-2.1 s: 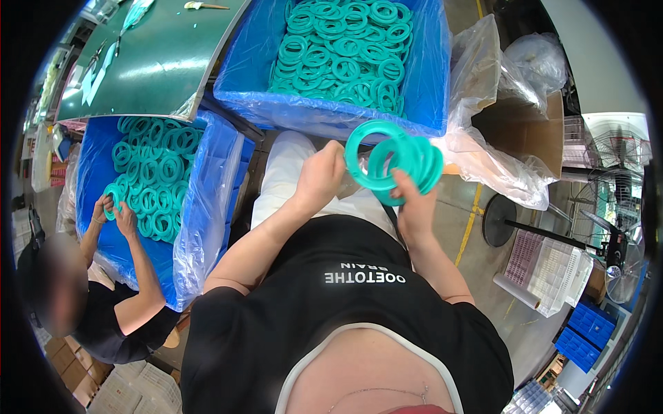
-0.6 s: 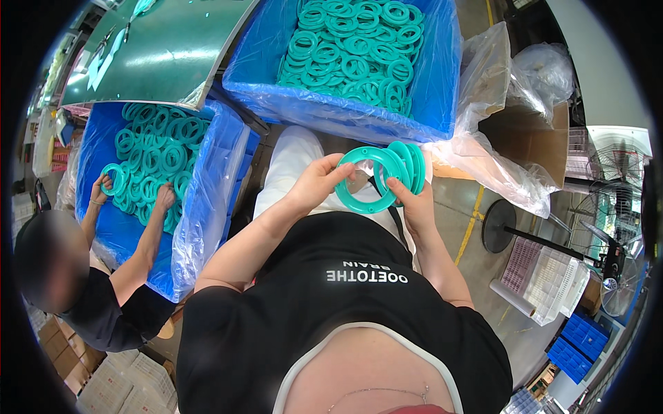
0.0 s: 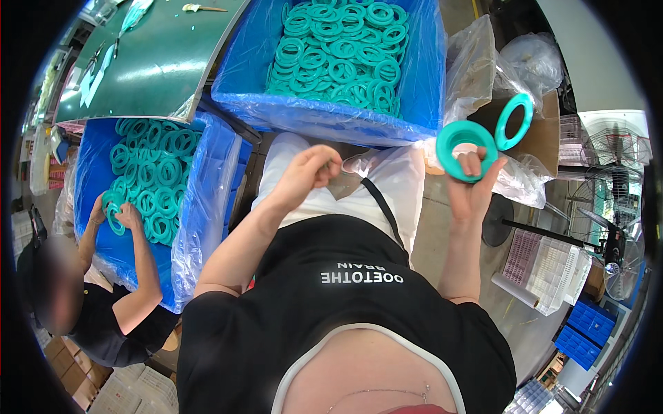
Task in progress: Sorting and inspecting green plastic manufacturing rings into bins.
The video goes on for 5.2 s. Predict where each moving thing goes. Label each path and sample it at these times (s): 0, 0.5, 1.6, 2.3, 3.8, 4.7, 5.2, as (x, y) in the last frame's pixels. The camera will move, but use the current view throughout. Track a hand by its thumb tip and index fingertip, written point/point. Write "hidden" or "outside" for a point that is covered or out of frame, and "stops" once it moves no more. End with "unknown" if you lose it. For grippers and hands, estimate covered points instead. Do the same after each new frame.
bunch of green plastic rings: (465, 151) (373, 181) (406, 161) (430, 160) (398, 165) (528, 145) (397, 162)
green plastic ring: hidden hidden (370, 175) (534, 135) hidden hidden hidden
green plastic ring: hidden hidden hidden hidden (370, 166) (503, 116) (482, 104)
left hand: (327, 151)/(334, 162) (350, 170)/(355, 182) (351, 177)/(357, 177) (348, 174)/(351, 193) (349, 179)/(362, 177) (362, 186)/(373, 193) (360, 171)/(365, 177)
right hand: (489, 158)/(471, 153) (369, 208)/(371, 198) (393, 167)/(393, 163) (472, 163)/(441, 156) (394, 166)/(390, 162) (517, 141)/(519, 143) (439, 155)/(410, 158)

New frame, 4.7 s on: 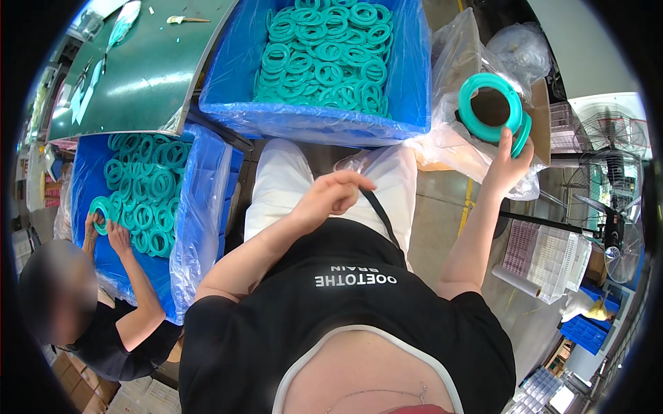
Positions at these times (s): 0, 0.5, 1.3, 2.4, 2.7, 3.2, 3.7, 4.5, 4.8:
bunch of green plastic rings: (517, 135) (385, 161) (367, 176) (354, 203) (350, 220) (370, 216) (474, 117) hidden hidden
green plastic ring: (490, 107) (468, 97) (468, 97) (468, 97) (468, 97) (468, 97) (470, 96) hidden hidden
left hand: (352, 188)/(363, 193) (349, 173)/(354, 178) (322, 164)/(324, 164) (339, 168)/(352, 179) (355, 193)/(351, 202) (342, 168)/(341, 170) (328, 170)/(333, 178) (242, 261)/(250, 262) (240, 263)/(239, 261)
right hand: (506, 131)/(508, 133) (427, 151)/(398, 156) (395, 175)/(390, 176) (373, 183)/(368, 190) (359, 202)/(357, 207) (389, 189)/(390, 200) (492, 101)/(504, 85) (431, 107)/(423, 95) (370, 118)/(360, 107)

